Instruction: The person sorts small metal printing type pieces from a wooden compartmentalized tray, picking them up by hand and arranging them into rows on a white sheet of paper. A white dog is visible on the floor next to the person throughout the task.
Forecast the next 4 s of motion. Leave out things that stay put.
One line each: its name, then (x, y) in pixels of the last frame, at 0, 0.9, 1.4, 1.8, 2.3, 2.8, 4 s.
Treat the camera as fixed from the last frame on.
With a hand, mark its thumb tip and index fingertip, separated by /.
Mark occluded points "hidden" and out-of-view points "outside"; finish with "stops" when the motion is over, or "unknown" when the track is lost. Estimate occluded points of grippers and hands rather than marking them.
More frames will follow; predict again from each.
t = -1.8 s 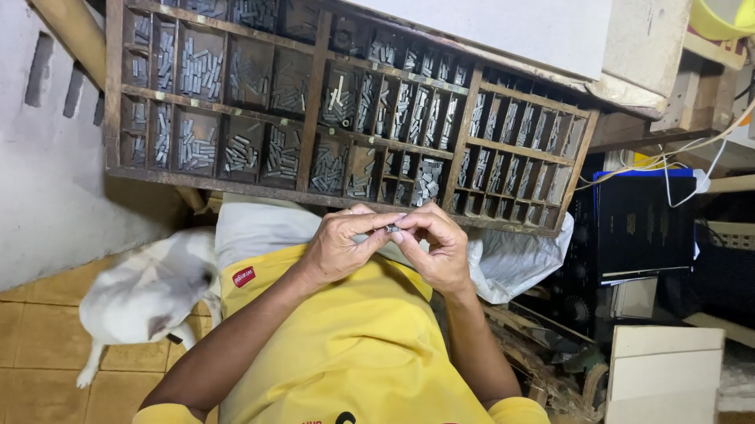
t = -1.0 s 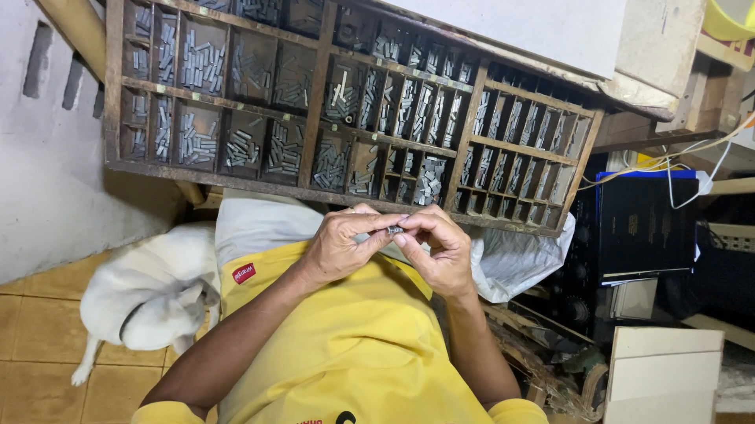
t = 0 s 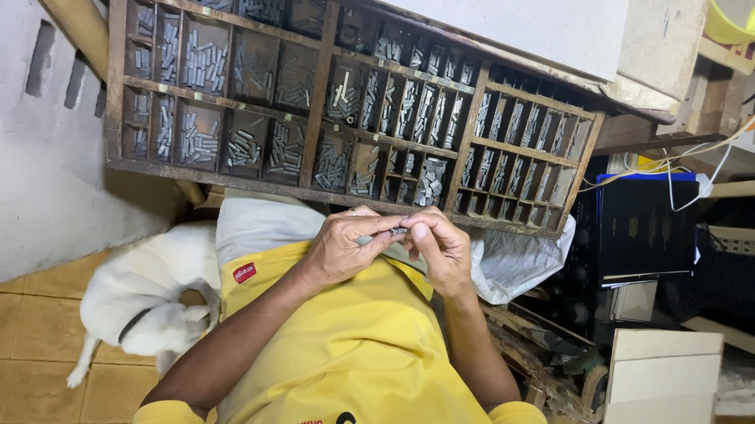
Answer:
right hand: (417, 226)/(404, 226) (398, 236)/(402, 222) (399, 236)/(403, 223) (399, 235)/(403, 225) (398, 237)/(404, 223) (411, 232)/(416, 226) (410, 235)/(417, 229)

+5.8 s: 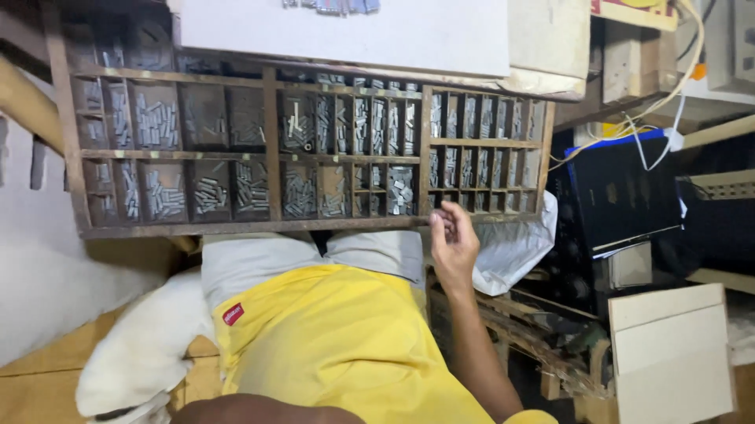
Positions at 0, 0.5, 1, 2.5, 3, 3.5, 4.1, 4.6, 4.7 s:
first small bunch of metal type pieces: hidden hidden hidden (340, 252) (329, 240) (322, 240) (333, 240) (333, 244) (338, 245)
right hand: (435, 218)/(442, 202) (409, 235)/(422, 221) (354, 220)/(354, 213) (344, 253)/(343, 242) (414, 213)/(413, 210) (445, 101)/(441, 107) (426, 192)/(445, 171) (412, 214)/(416, 207) (434, 207)/(436, 200)

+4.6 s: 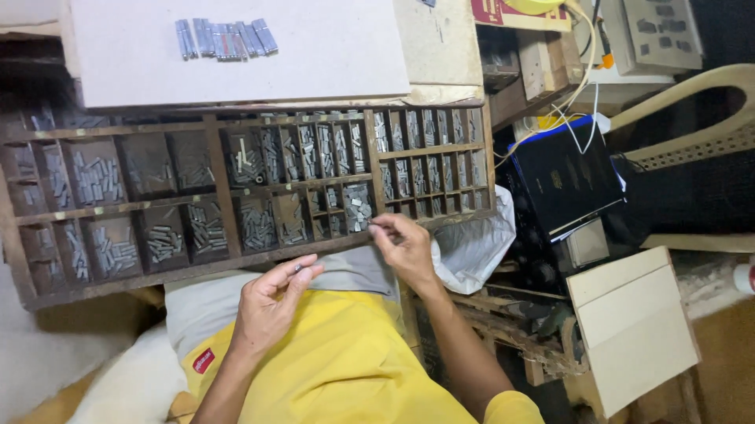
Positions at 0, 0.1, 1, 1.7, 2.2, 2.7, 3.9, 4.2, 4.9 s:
first small bunch of metal type pieces: (296, 269) (300, 269) (310, 275) (314, 270) (316, 269) (317, 267) hidden hidden hidden
right hand: (374, 227)/(376, 220) (395, 217)/(396, 210) (311, 278)/(309, 266) (392, 198)/(392, 194) (447, 137)/(446, 129) (326, 270)/(322, 259) (399, 119)/(397, 106) (355, 176)/(333, 168) (282, 155)/(244, 105)

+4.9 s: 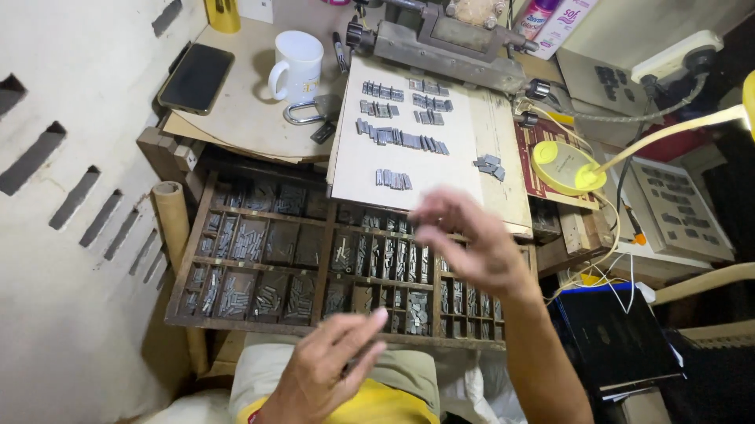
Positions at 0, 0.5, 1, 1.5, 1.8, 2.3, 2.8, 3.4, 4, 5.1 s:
first small bunch of metal type pieces: hidden hidden (350, 321) (358, 324) (365, 331) (369, 334) (367, 332) (366, 332) (381, 340) (429, 325)
left hand: (381, 353)/(380, 315) (382, 340)/(384, 325) (349, 330)/(351, 317) (358, 326)/(360, 316) (363, 341)/(369, 325) (364, 339)/(369, 329) (370, 334)/(369, 323) (366, 334)/(369, 325) (379, 340)/(382, 333) (422, 327)/(430, 321)
right hand: (421, 235)/(414, 207) (410, 286)/(396, 277) (403, 227)/(412, 169) (417, 266)/(415, 261) (378, 343)/(372, 338) (379, 336)/(378, 319) (378, 338)/(382, 315) (375, 340)/(379, 319) (388, 339)/(393, 321) (434, 329)/(451, 309)

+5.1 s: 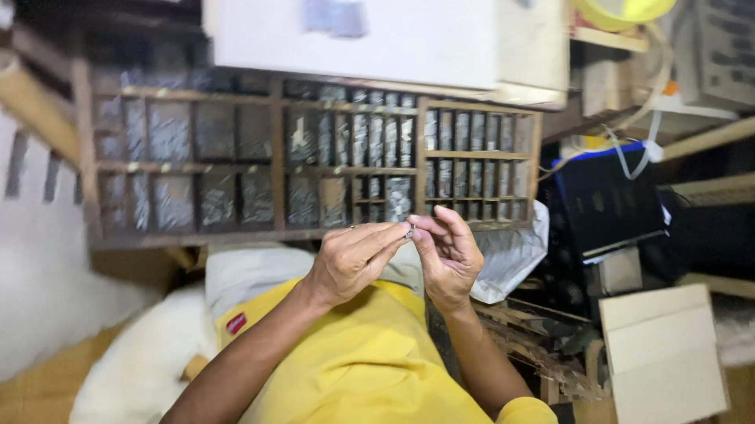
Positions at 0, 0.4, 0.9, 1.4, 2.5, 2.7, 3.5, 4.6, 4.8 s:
first small bunch of metal type pieces: (409, 232) (457, 221) (462, 222) (462, 225) (425, 223) (400, 224) (396, 234) (385, 232) (386, 235)
left hand: (400, 238)/(410, 232) (453, 224)/(467, 217) (456, 222)/(472, 217) (455, 225)/(469, 220) (419, 229)/(430, 220) (399, 228)/(405, 220) (392, 236)/(401, 226) (385, 242)/(388, 225) (387, 237)/(392, 226)
right hand: (416, 231)/(437, 208) (460, 219)/(485, 200) (461, 221)/(489, 201) (460, 226)/(491, 208) (460, 219)/(471, 203) (441, 216)/(451, 199) (394, 240)/(398, 228) (509, 160)/(501, 161) (505, 142)/(513, 135)

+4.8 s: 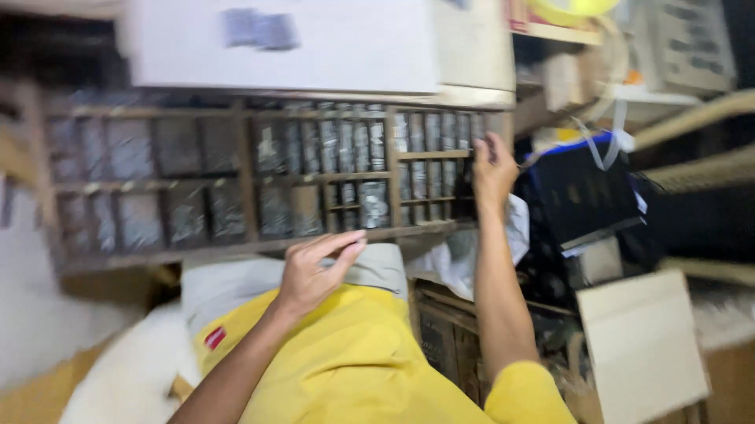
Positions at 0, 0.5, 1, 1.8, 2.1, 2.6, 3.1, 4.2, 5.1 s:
second small bunch of metal type pieces: (271, 31) (271, 31) (271, 31) (269, 47) (265, 44) (336, 54) (336, 48) (360, 56) (326, 252)
left hand: (360, 244)/(364, 233) (257, 191)/(259, 188) (133, 111)/(124, 93) (146, 121)/(131, 96) (145, 120)/(130, 96) (168, 142)/(148, 110) (272, 159)/(277, 138) (324, 76)/(337, 47) (318, 257)/(327, 247)
right hand: (480, 141)/(487, 133) (396, 218)/(393, 211) (392, 222)/(388, 207) (273, 74)/outside (253, 76)/outside (336, 76)/(330, 1) (323, 66)/outside (342, 73)/outside (331, 260)/(333, 243)

